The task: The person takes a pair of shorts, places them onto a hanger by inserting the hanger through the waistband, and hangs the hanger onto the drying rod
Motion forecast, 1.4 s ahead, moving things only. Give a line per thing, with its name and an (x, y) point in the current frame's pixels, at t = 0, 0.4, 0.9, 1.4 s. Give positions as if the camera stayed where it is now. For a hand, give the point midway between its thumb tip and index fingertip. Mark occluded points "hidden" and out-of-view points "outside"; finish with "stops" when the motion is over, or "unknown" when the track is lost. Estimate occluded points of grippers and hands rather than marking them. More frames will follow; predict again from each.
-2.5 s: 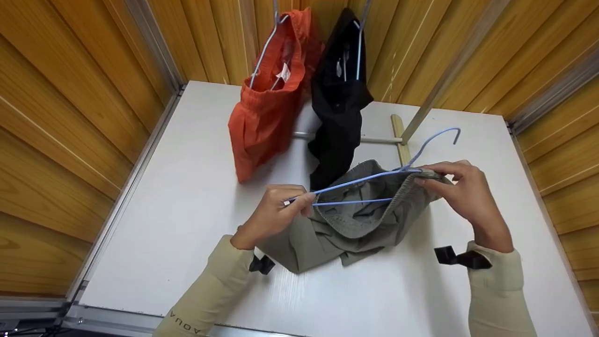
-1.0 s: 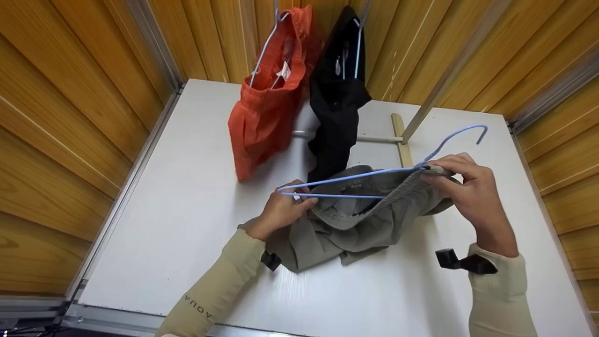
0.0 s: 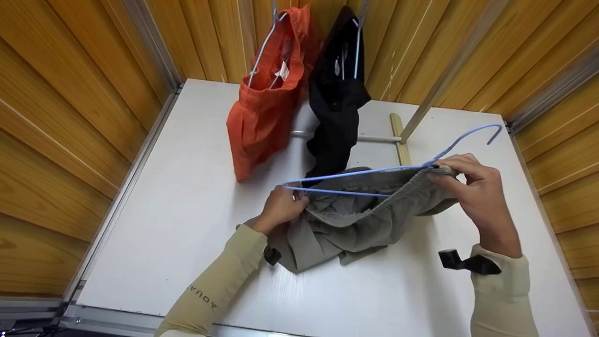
left hand: (308, 202) (299, 194) (295, 190) (289, 185)

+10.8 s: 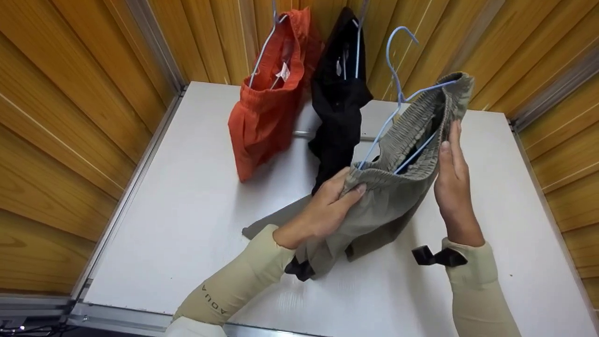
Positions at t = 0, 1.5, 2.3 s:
light blue wire hanger: hidden (424, 48) (435, 53)

